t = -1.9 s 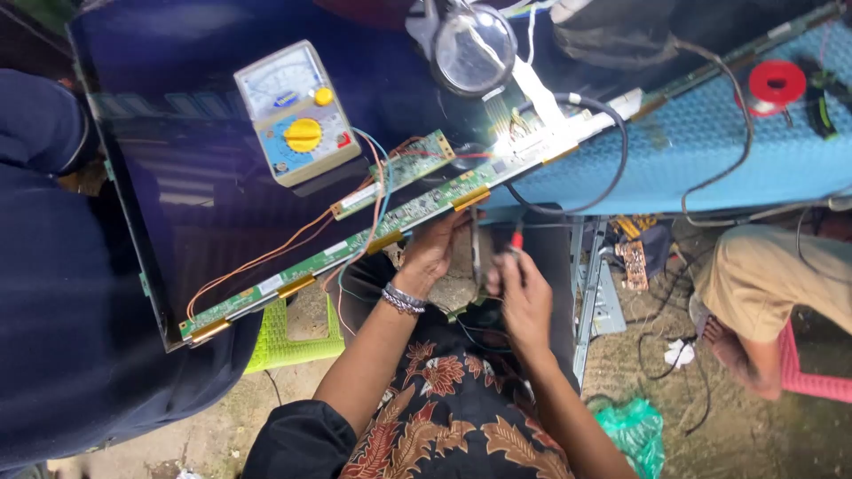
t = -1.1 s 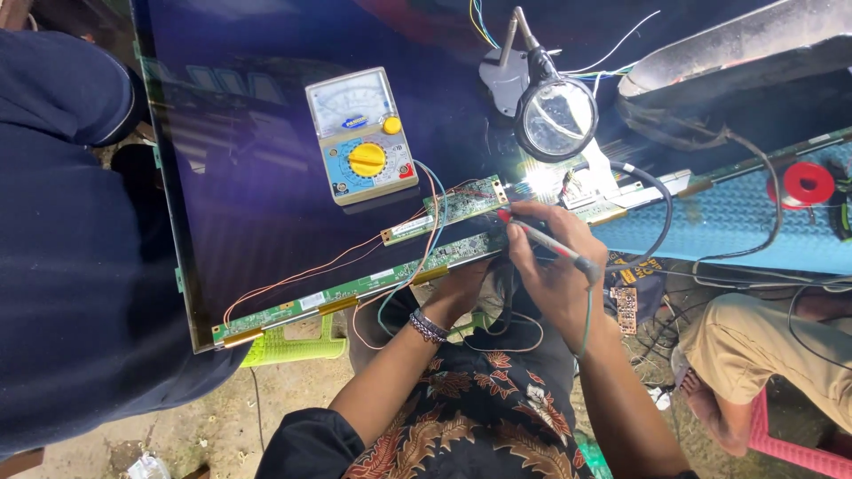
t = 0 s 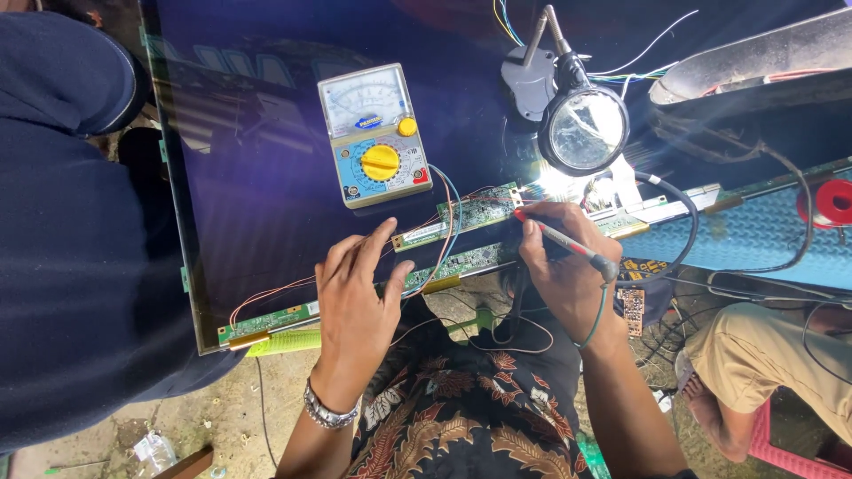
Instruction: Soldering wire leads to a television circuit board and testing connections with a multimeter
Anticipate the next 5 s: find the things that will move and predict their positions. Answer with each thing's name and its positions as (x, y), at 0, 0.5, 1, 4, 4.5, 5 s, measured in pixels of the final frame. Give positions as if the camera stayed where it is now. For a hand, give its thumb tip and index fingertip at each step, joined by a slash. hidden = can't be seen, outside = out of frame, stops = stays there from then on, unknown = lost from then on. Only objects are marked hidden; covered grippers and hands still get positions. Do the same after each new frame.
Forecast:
red-tipped grey multimeter probe: (564, 242) (568, 241) (562, 229) hidden (592, 317) (575, 345)

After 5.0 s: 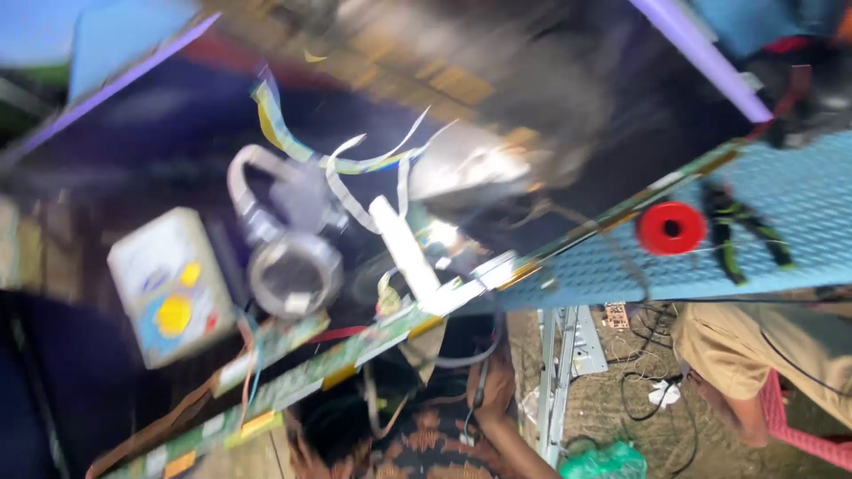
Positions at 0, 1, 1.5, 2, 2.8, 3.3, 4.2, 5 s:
red-tipped grey multimeter probe: (479, 389) (465, 382) (467, 376) (513, 418) (437, 389) (433, 384) (422, 387) (427, 379)
left hand: (351, 457)/(298, 431) (350, 445)/(301, 425) (356, 438)/(306, 421) outside/(314, 471) (324, 430)/(291, 394) (338, 386)/(308, 357) (324, 390)/(296, 364) (324, 389)/(295, 363)
right hand: (482, 352)/(480, 337) (461, 361)/(460, 345) (460, 358)/(461, 346) (504, 383)/(514, 382) (380, 369)/(381, 358) (378, 371)/(377, 367) (371, 371)/(369, 364) (378, 364)/(376, 357)

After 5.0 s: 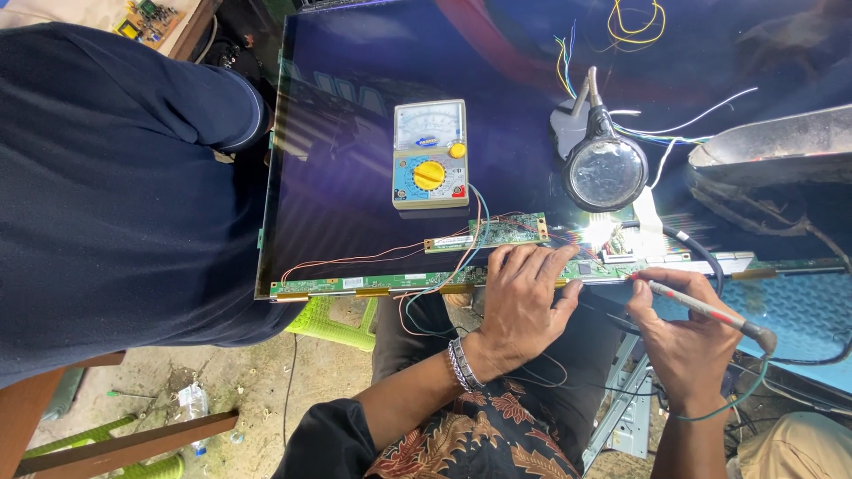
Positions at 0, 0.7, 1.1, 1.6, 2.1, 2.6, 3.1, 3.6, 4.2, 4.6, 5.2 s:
red-tipped grey multimeter probe: (700, 307) (709, 308) (713, 310) (705, 307) (708, 310) (728, 331) (746, 363) (637, 299) (581, 262) (637, 310) (557, 317)
left hand: (578, 282)/(576, 247) (580, 283)/(579, 249) (582, 286)/(581, 250) (583, 282)/(582, 245) (583, 283)/(582, 246) (620, 320)/(630, 267) (609, 330)/(624, 271) (510, 288)/(517, 252) (449, 251)/(443, 218) (463, 261)/(457, 227) (484, 286)/(487, 239)
right hand: (643, 282)/(644, 275) (652, 282)/(651, 277) (653, 280)/(657, 272) (646, 281)/(648, 276) (649, 281)/(650, 276) (672, 292)/(679, 284) (694, 319)/(702, 316) (591, 270)/(588, 260) (541, 244)/(543, 234) (589, 277)/(587, 262) (518, 291)/(516, 278)

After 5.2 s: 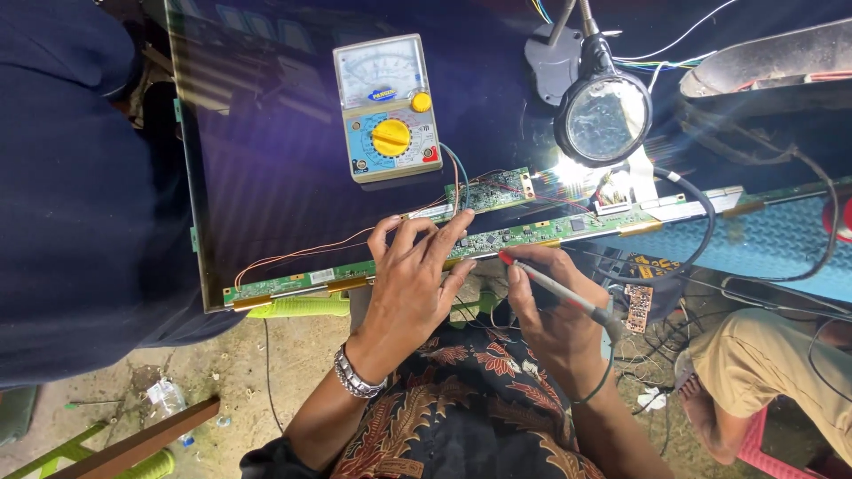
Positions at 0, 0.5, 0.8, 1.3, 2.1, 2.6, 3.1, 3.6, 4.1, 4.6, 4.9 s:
red-tipped grey multimeter probe: (560, 290) (549, 285) (550, 284) (547, 284) (546, 284) (547, 286) (546, 284) (545, 281) (557, 287) (586, 287) (574, 284)
right hand: (514, 266)/(510, 251) (504, 264)/(501, 250) (503, 264)/(501, 250) (501, 261)/(500, 250) (502, 265)/(501, 250) (500, 265)/(500, 253) (500, 264)/(499, 252) (499, 263)/(498, 251) (512, 264)/(508, 250) (540, 257)/(538, 239) (521, 256)/(523, 239)

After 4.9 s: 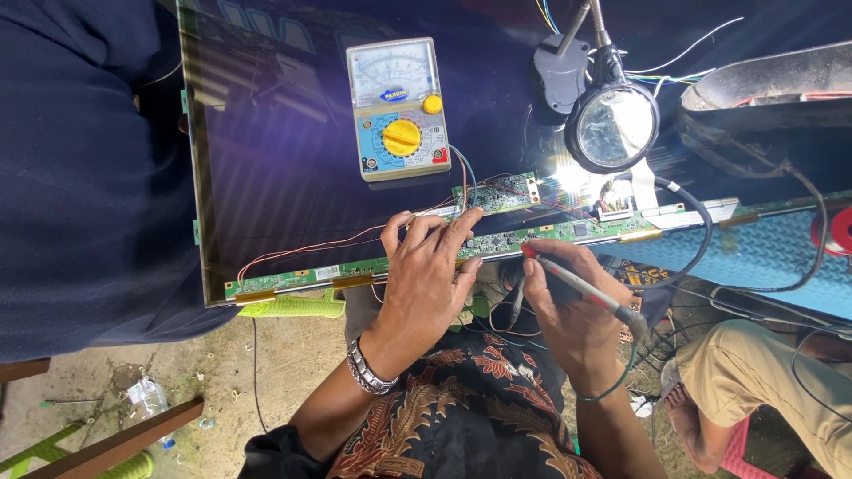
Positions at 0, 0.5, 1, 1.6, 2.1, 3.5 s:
red-tipped grey multimeter probe: (582, 285) (554, 285) (543, 286) (542, 284) (544, 284) (567, 322)
left hand: (474, 258)/(481, 207) (474, 259)/(478, 208) (473, 259)/(479, 208) (472, 259)/(478, 212) (473, 259)/(479, 212) (412, 339)/(412, 314)
right hand: (530, 257)/(532, 240) (503, 264)/(504, 253) (495, 265)/(496, 257) (491, 267)/(491, 255) (493, 264)/(493, 253) (556, 316)/(567, 300)

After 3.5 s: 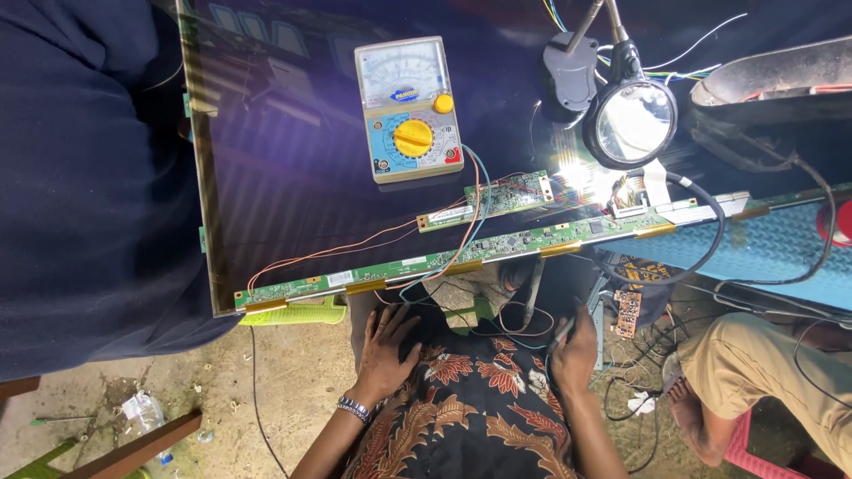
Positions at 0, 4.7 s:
right hand: (564, 317)/(574, 301) (536, 333)/(544, 319)

